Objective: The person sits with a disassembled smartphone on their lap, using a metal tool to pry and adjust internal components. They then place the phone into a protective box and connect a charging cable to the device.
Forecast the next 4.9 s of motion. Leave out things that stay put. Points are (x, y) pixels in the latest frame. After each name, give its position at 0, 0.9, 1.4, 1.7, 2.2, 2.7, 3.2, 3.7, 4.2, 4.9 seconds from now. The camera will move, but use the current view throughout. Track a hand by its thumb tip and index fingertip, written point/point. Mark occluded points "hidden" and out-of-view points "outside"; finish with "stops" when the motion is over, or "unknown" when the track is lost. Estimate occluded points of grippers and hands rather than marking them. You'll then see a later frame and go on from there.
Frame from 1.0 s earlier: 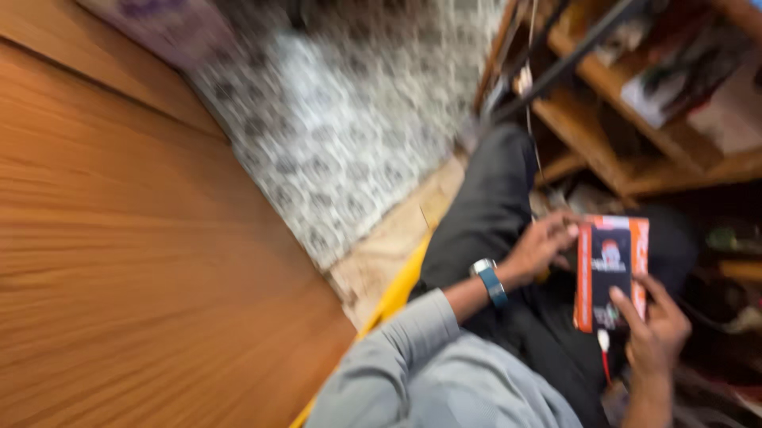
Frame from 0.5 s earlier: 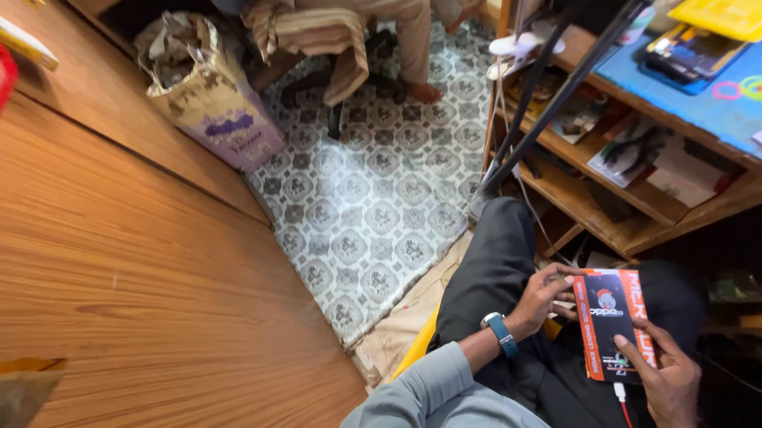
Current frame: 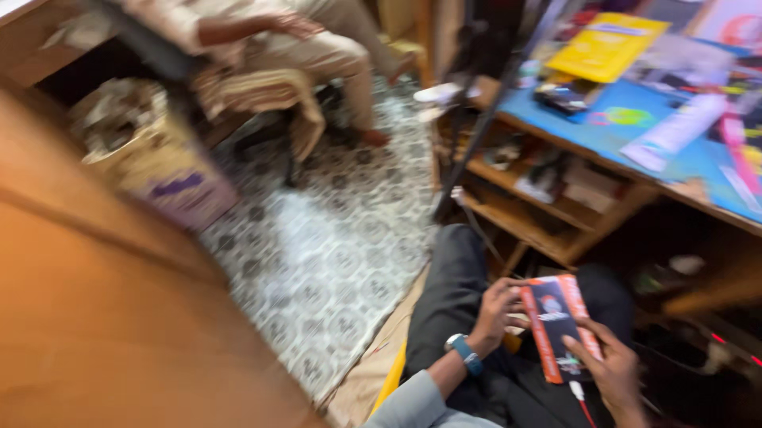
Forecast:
black smartphone: (560, 329) (565, 339) (566, 336) (566, 336) (566, 336) (562, 331) (555, 340) (540, 323) (541, 311) (542, 310)
orange and white Mercury box: (561, 326) (567, 335) (567, 331) (567, 331) (568, 330) (564, 326) (561, 328) (546, 314) (546, 302) (548, 300)
red charging cable with white plug: (583, 405) (583, 405) (583, 405) (583, 405) (583, 405) (583, 405) (583, 405) (583, 405) (584, 383) hidden
left hand: (524, 277)/(536, 273) (539, 308)/(542, 289) (536, 309)/(541, 289) (538, 308)/(542, 288) (539, 305)/(543, 285) (537, 308)/(533, 281) (580, 357)/(518, 297) (564, 333)/(510, 297) (566, 315)/(510, 293) (568, 322)/(512, 284)
right hand: (559, 331)/(568, 306) (563, 339)/(574, 319) (562, 336)/(573, 313) (561, 334)/(573, 310) (560, 332)/(572, 310) (583, 331)/(584, 310) (587, 350)/(586, 327) (583, 364)/(596, 358) (577, 372)/(588, 370) (589, 371)/(607, 358)

